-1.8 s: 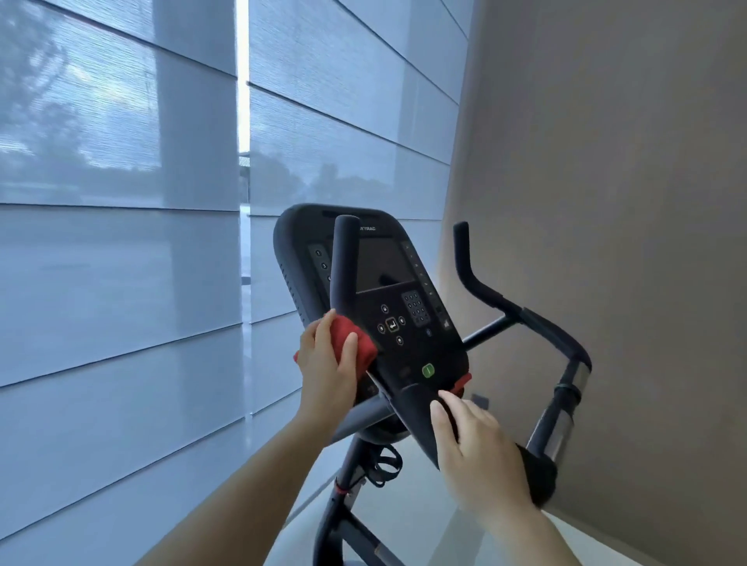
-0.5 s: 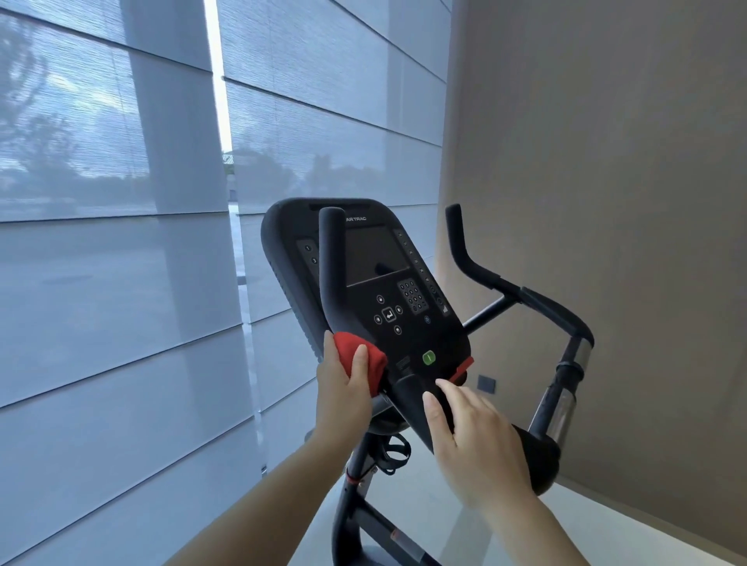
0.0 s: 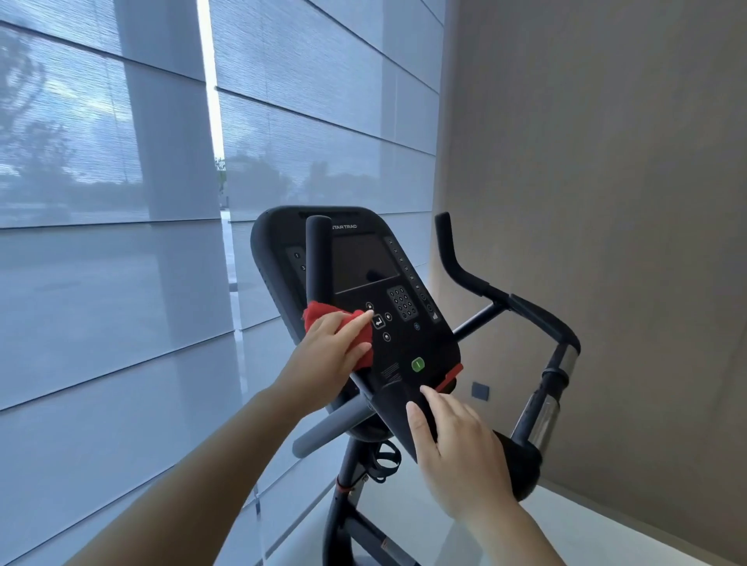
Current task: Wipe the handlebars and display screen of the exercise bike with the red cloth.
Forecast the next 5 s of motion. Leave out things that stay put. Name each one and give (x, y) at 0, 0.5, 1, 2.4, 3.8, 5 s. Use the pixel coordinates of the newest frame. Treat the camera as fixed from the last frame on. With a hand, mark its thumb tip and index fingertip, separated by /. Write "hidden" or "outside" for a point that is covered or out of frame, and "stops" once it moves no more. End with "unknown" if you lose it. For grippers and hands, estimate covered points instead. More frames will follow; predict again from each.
red cloth: (342, 333) (343, 339) (396, 365) (403, 414) (401, 419) (395, 418)
left hand: (364, 337)/(368, 303) (365, 343)/(376, 314) (414, 371)/(438, 340) (372, 345)/(366, 365) (376, 349)/(373, 364) (373, 349)/(377, 364)
right hand: (415, 408)/(415, 376) (410, 404)/(415, 378) (508, 399)/(493, 382) (378, 403)/(419, 390) (395, 415)/(409, 375) (362, 415)/(412, 377)

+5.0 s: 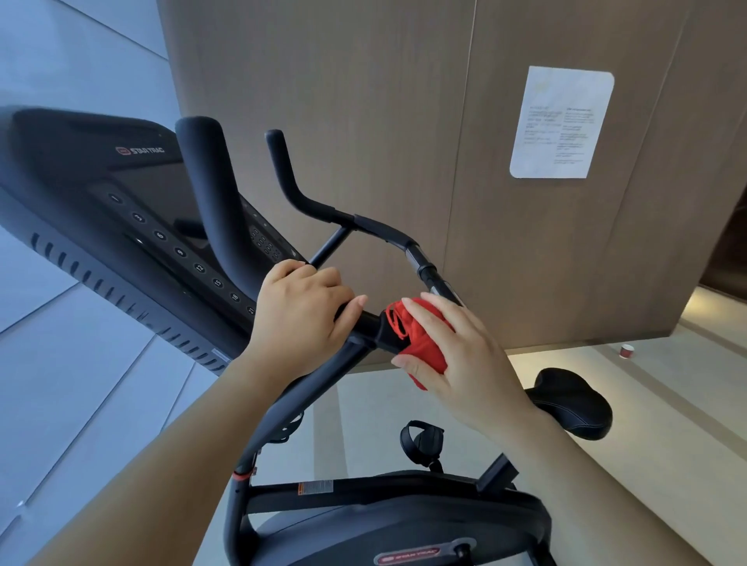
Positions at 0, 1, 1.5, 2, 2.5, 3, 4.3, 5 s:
red cloth: (423, 338) (433, 340) (404, 325) (424, 336) (450, 340) (442, 340) (416, 337) (430, 332)
right hand: (396, 352)/(406, 297) (417, 351)/(422, 298) (390, 322)/(400, 293) (405, 347)/(415, 311) (445, 338)/(449, 309) (431, 340)/(438, 313) (403, 347)/(411, 308) (426, 332)/(421, 306)

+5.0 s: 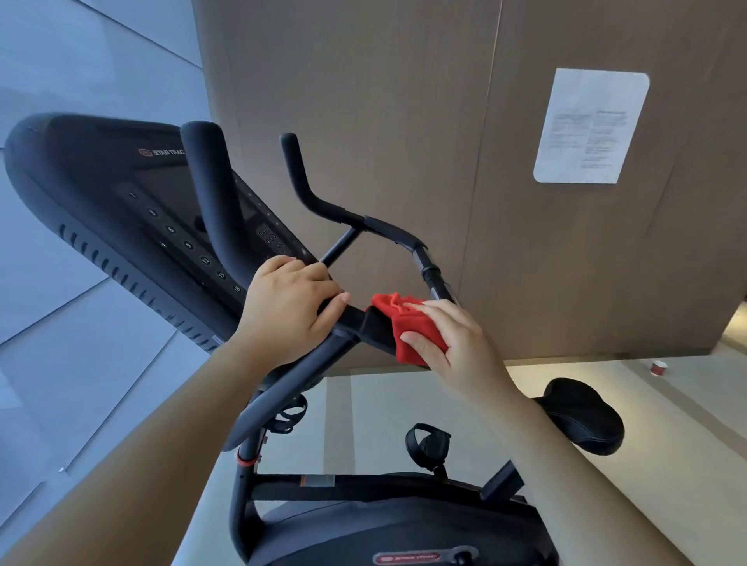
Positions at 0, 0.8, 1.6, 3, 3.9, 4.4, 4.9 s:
red cloth: (411, 328) (465, 294) (464, 335) (469, 350) (472, 321) (466, 306) (460, 310)
left hand: (342, 284)/(331, 302) (388, 286)/(386, 311) (379, 286)/(376, 312) (384, 290)/(367, 311) (419, 291)/(410, 317) (434, 290)/(417, 321) (429, 293)/(413, 316)
right hand: (405, 327)/(406, 304) (470, 286)/(447, 279) (460, 340)/(437, 302) (468, 350)/(454, 321) (480, 315)/(448, 301) (473, 300)/(445, 303) (464, 303)/(433, 293)

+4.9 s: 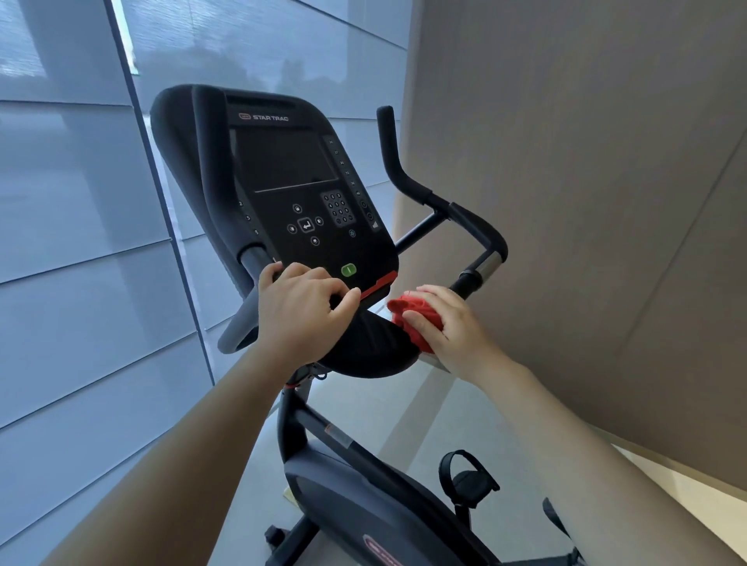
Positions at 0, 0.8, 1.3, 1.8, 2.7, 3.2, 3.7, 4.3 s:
red cloth: (418, 320) (428, 308) (451, 306) (444, 306) (434, 321) (426, 320) (435, 304) (436, 316)
left hand: (355, 281)/(350, 302) (361, 272)/(357, 309) (374, 276)/(364, 315) (369, 291)/(358, 318) stops
right hand: (409, 310)/(407, 292) (415, 299)/(404, 288) (445, 303)/(431, 301) (439, 288)/(432, 304) (425, 309)/(413, 303) (423, 325)/(402, 308) (434, 303)/(418, 281) (429, 320)/(410, 296)

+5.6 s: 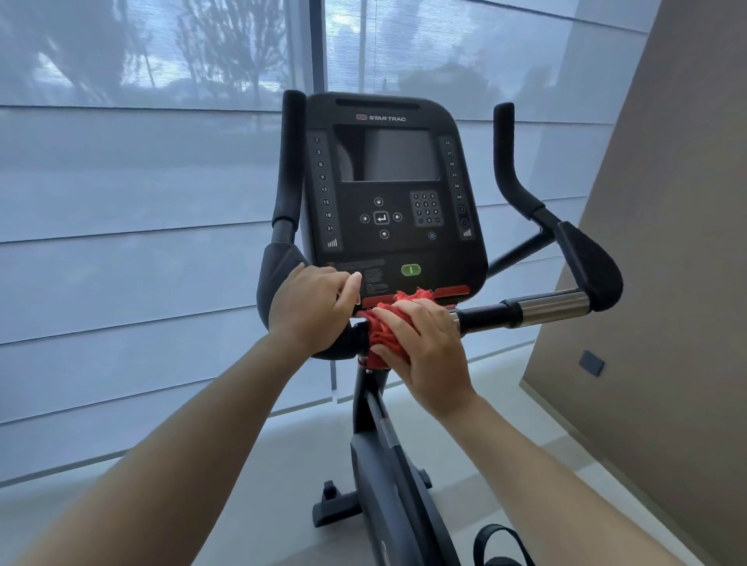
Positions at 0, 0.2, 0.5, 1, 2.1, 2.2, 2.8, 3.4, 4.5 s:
red cloth: (394, 328) (443, 319) (436, 320) (502, 294) (534, 297) (523, 302) (530, 302) (544, 300) (544, 305)
left hand: (352, 270)/(349, 305) (359, 279)/(350, 314) (392, 293)/(379, 321) (440, 280)/(424, 313) (461, 297)/(428, 317) (461, 299)/(428, 318) (460, 294)/(428, 325) (461, 297)/(424, 328) (457, 296)/(448, 320)
right hand: (376, 333)/(383, 308) (434, 318)/(438, 300) (423, 321)/(424, 304) (501, 276)/(496, 278) (534, 282)/(529, 287) (523, 289)/(517, 291) (534, 293)/(525, 289) (548, 290)/(542, 287) (536, 316)/(528, 292)

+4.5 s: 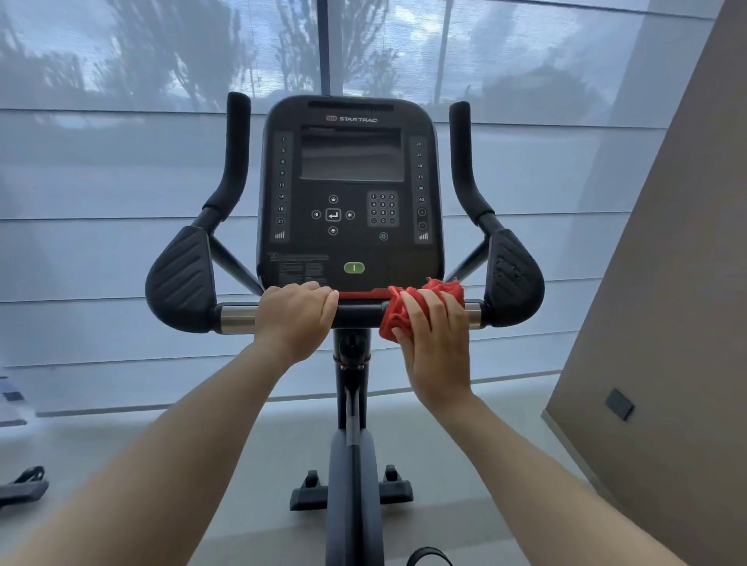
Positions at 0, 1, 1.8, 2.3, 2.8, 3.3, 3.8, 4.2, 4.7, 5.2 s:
red cloth: (418, 309) (516, 236) (467, 303) (480, 294) (518, 280) (518, 281) (514, 277) (515, 277) (507, 274) (516, 276)
left hand: (329, 290)/(320, 312) (348, 280)/(334, 310) (407, 285)/(392, 310) (395, 286)/(372, 314) (449, 279)/(430, 318) (437, 278)/(422, 316) stops
right hand: (401, 319)/(410, 295) (529, 225)/(532, 217) (443, 300)/(451, 294) (474, 272)/(476, 283) (508, 286)/(491, 272) (506, 283)/(495, 267) (501, 280)/(488, 258) (503, 279)/(491, 250) (497, 270)/(486, 253) (505, 278)/(493, 262)

